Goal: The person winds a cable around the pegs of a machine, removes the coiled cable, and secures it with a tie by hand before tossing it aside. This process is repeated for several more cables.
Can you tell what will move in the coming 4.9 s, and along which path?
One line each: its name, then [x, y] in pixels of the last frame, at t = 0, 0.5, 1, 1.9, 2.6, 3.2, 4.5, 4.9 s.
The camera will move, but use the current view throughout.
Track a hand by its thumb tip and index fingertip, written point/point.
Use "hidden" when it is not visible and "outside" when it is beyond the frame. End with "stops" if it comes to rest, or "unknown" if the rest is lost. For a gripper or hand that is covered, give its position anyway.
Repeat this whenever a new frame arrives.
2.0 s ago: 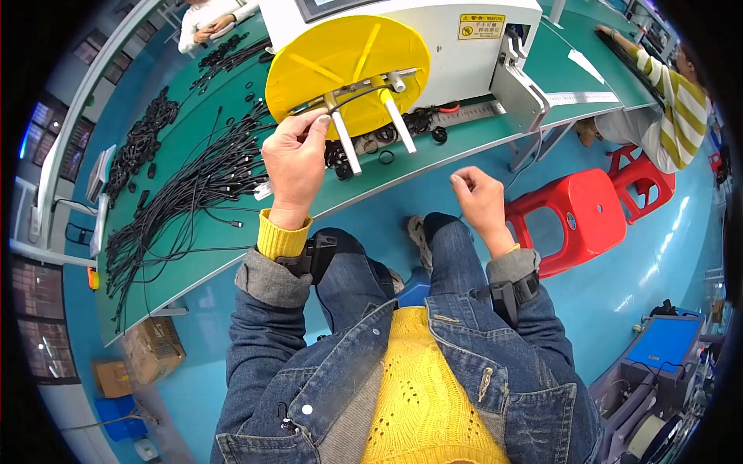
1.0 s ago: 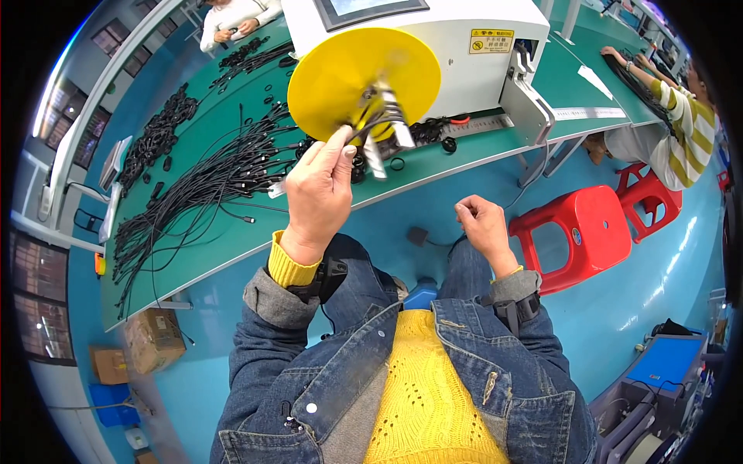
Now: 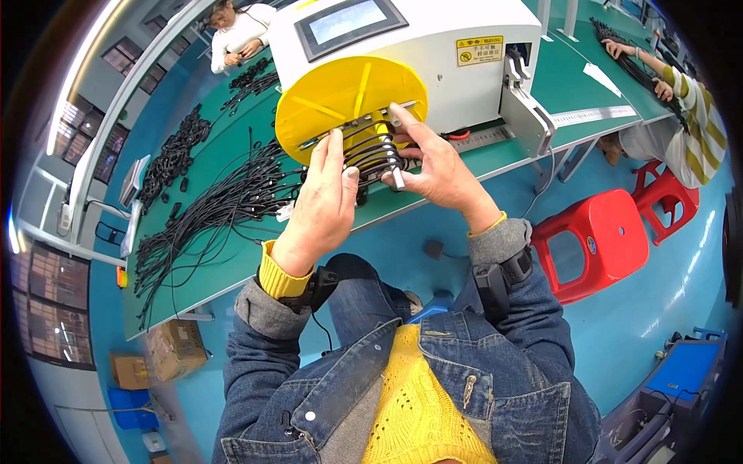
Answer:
black cable: [371, 157] [379, 157] [403, 230] [391, 295] [391, 291] [366, 267] [403, 286] [390, 282]
left hand: [353, 169]/[337, 135] [374, 174]/[365, 155] [403, 250]/[388, 239] [412, 292]/[409, 299] [402, 311]/[404, 315] [377, 267]/[385, 273] [417, 306]/[412, 301] [387, 262]/[407, 282]
right hand: [385, 176]/[396, 113] [381, 172]/[396, 140] [408, 217]/[418, 203] [405, 278]/[411, 264] [398, 283]/[391, 277] [407, 191]/[406, 178] [407, 287]/[390, 262] [415, 272]/[409, 252]

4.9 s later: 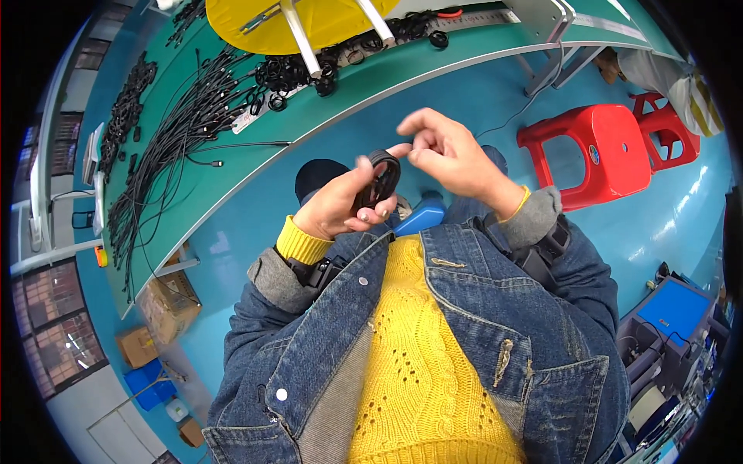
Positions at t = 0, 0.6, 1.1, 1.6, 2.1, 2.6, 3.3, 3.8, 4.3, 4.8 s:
black cable: [377, 181] [379, 197] [397, 197] [392, 194] hidden hidden hidden hidden hidden hidden
black cable: hidden hidden hidden hidden hidden hidden hidden [135, 99] [164, 110] [262, 152]
left hand: [371, 155]/[399, 179] [376, 172]/[399, 210] [420, 224]/[419, 209] [401, 222]/[399, 224] [397, 195]/[394, 188] [149, 127]/[148, 133] [157, 108]/[164, 108] [115, 113]/[119, 124] [86, 166]/[86, 158] [205, 211]/[217, 198]
right hand: [408, 166]/[398, 142] [395, 180]/[403, 170] [405, 185]/[406, 176] [391, 188]/[387, 178] [366, 178]/[381, 171] [408, 191]/[415, 196] [420, 186]/[426, 188] [424, 188]/[430, 190] [421, 182]/[424, 178] [396, 172]/[496, 31]

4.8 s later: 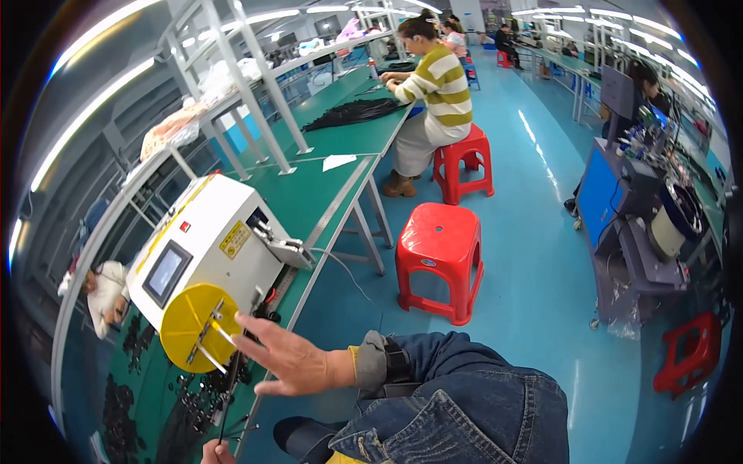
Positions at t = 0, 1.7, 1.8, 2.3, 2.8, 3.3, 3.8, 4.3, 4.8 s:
black cable: [225, 412] [209, 338] [209, 338] [208, 344] [211, 348] [215, 344] [220, 342] stops
left hand: [213, 442]/[217, 438] [208, 347]/[207, 348] [208, 347]/[207, 347] [204, 357]/[206, 357] [207, 361]/[201, 356] [213, 367]/[205, 359] [222, 354]/[210, 343] [219, 359]/[209, 349] [221, 360]/[196, 347]
right hand: [261, 389]/[234, 340] [228, 324]/[237, 322] [228, 322]/[237, 320] [293, 340]/[300, 337] [312, 344]/[318, 342] [321, 347]/[326, 345] [293, 346]/[297, 344] [240, 349]/[224, 322] [242, 344]/[222, 306]

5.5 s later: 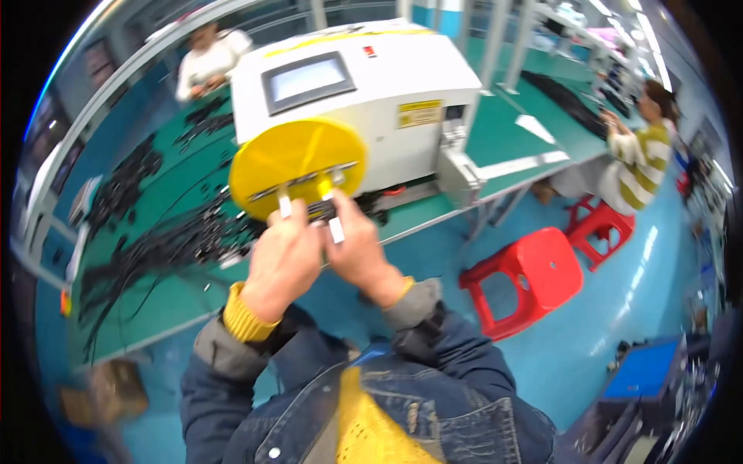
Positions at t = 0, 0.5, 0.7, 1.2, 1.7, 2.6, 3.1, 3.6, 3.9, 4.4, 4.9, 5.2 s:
black cable: [318, 212] [326, 257] [340, 304] [341, 333] [344, 342] [347, 324] [345, 325] [328, 308] [297, 302] [322, 305] [315, 302] [327, 322]
small black tie loop: hidden hidden hidden hidden hidden [322, 227] [322, 227] [324, 229] [327, 255] [335, 304] [327, 326] hidden
left hand: [317, 229]/[303, 219] [324, 270]/[307, 258] [339, 318]/[325, 307] [359, 341]/[361, 331] [362, 359]/[358, 351] [358, 347]/[354, 349] [353, 339]/[350, 346] [341, 318]/[337, 319] [317, 303]/[316, 303] [338, 311]/[337, 311] [320, 303]/[319, 304] [336, 330]/[334, 328]
right hand: [327, 225]/[338, 192] [333, 263]/[346, 241] [346, 300]/[354, 287] [346, 332]/[350, 317] [349, 337]/[352, 324] [344, 324]/[341, 315] [349, 322]/[344, 316] [330, 235]/[330, 225] [322, 270]/[327, 272] [341, 304]/[342, 313] [342, 340]/[342, 350] [352, 321]/[337, 311]

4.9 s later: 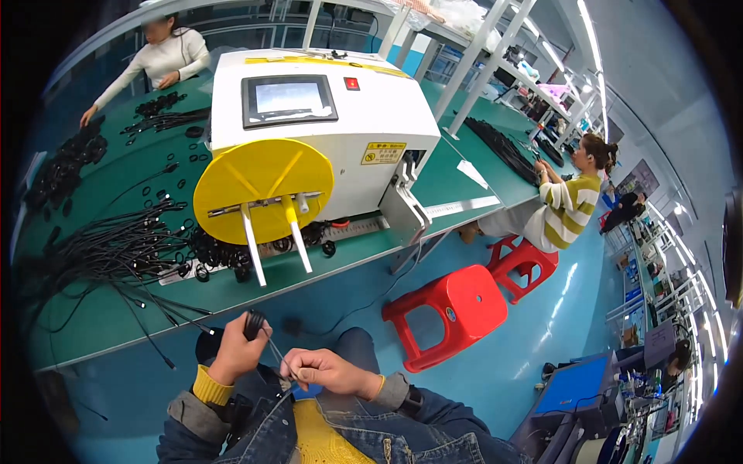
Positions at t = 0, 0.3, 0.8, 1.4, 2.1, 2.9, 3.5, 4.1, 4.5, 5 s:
black cable: [253, 327] [268, 350] [270, 357] [287, 344] [139, 205] [107, 170] stops
black cable: hidden hidden hidden hidden hidden [100, 225] [227, 314] [248, 216] [244, 220] [256, 228]
left hand: [265, 329]/[263, 330] [283, 357]/[280, 355] [288, 365]/[288, 359] [294, 371]/[295, 349] [135, 254]/[137, 242] [109, 243]/[106, 237] [214, 321]/[214, 315] [235, 229]/[233, 225] [233, 232]/[232, 225] [236, 248]/[234, 230]
right hand: [295, 367]/[295, 377] [302, 348]/[285, 338] [287, 370]/[265, 330] [291, 325]/[290, 329] [281, 350]/[294, 361] [288, 357]/[292, 361] [325, 319]/[317, 302] [303, 210]/[306, 207] [336, 264]/[339, 265] [334, 307]/[338, 310]

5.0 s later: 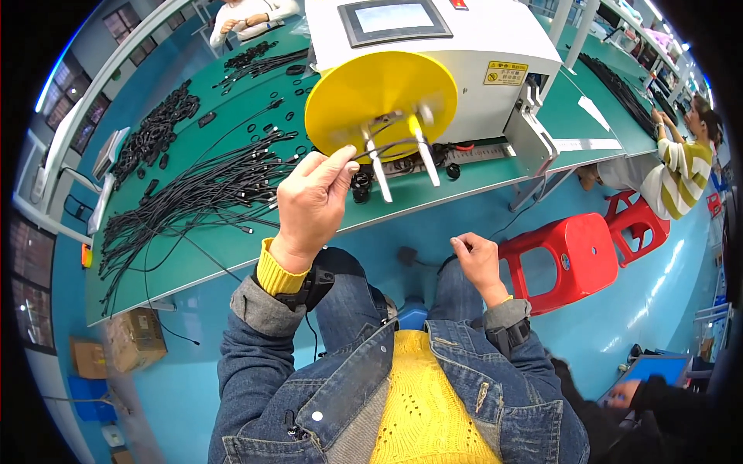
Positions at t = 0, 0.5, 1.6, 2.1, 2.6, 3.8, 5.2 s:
black cable: [377, 147] [400, 159] [413, 165] [438, 244] [416, 287] [396, 287] [338, 183]
left hand: [355, 168]/[352, 150] [377, 177]/[376, 151] [410, 178]/[395, 166] [427, 258]/[410, 250] [436, 299]/[426, 297] [408, 306]/[397, 310] [366, 192]/[361, 190]
right hand: [454, 239]/[458, 243] [450, 234]/[452, 238] [409, 178]/[422, 141] [427, 244]/[432, 227] [414, 285]/[417, 274] [401, 285]/[400, 276] [379, 196]/[381, 190]

